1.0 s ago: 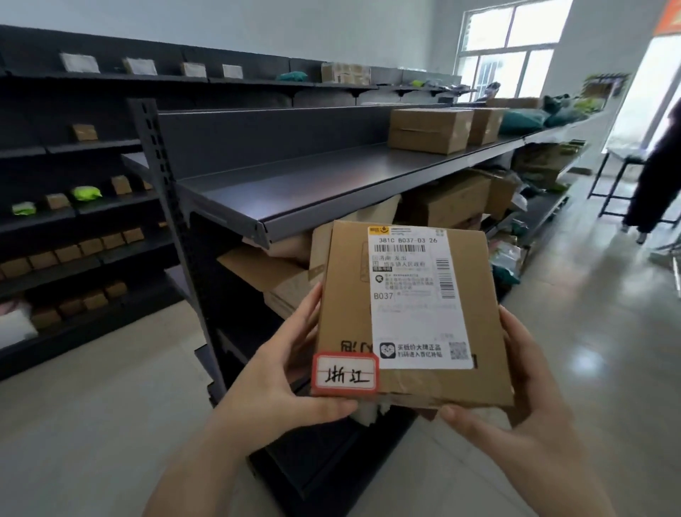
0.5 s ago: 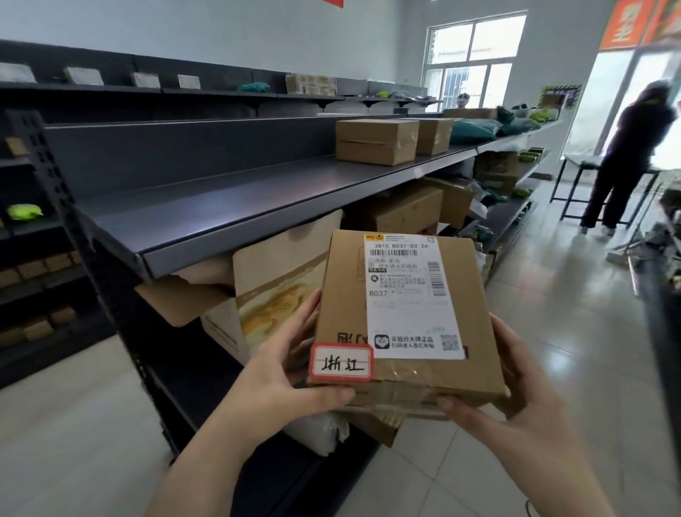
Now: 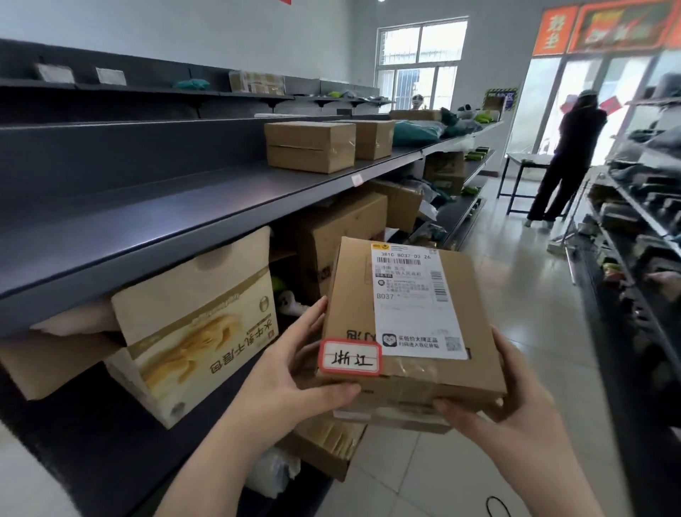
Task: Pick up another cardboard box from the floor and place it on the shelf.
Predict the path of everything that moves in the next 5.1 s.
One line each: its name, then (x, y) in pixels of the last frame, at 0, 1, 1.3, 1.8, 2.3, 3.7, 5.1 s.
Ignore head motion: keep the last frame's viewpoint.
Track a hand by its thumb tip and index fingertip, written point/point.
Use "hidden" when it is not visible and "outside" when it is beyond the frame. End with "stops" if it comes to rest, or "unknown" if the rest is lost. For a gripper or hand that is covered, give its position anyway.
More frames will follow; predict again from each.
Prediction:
cardboard box with shipping label and red-bordered sticker: (406, 333) (493, 244) (517, 237) (529, 212) (526, 188) (572, 160) (587, 147)
left hand: (365, 400)/(330, 293) (466, 262)/(455, 218) (495, 249)/(481, 217) (511, 220)/(500, 198) (508, 193)/(502, 178) (561, 162)/(552, 155) (577, 150)/(572, 143)
right hand: (426, 427)/(468, 328) (504, 277)/(535, 235) (528, 263)/(553, 226) (542, 230)/(563, 202) (535, 202)/(555, 181) (580, 166)/(593, 151) (592, 152)/(604, 140)

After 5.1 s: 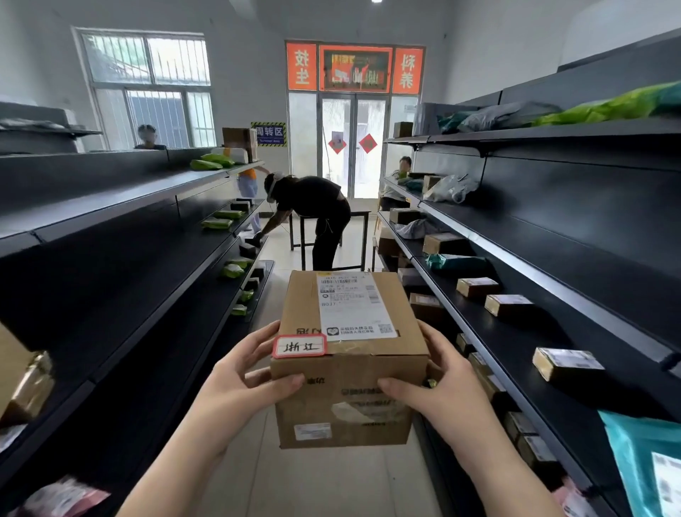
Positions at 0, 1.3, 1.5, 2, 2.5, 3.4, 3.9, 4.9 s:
cardboard box with shipping label and red-bordered sticker: (348, 356) (345, 224) (356, 215) (376, 209) (404, 196) (459, 191) (479, 203) (508, 208)
left hand: (308, 386)/(288, 320) (325, 229)/(323, 213) (337, 220)/(336, 205) (360, 212)/(360, 200) (391, 200)/(393, 188) (447, 186)/(462, 181) (470, 193)/(484, 190) (498, 196)/(510, 195)
right hand: (375, 386)/(403, 315) (355, 234)/(367, 211) (364, 224)/(375, 203) (383, 219)/(395, 201) (407, 202)/(423, 188) (460, 195)/(479, 183) (481, 203)/(503, 196) (512, 207)/(538, 200)

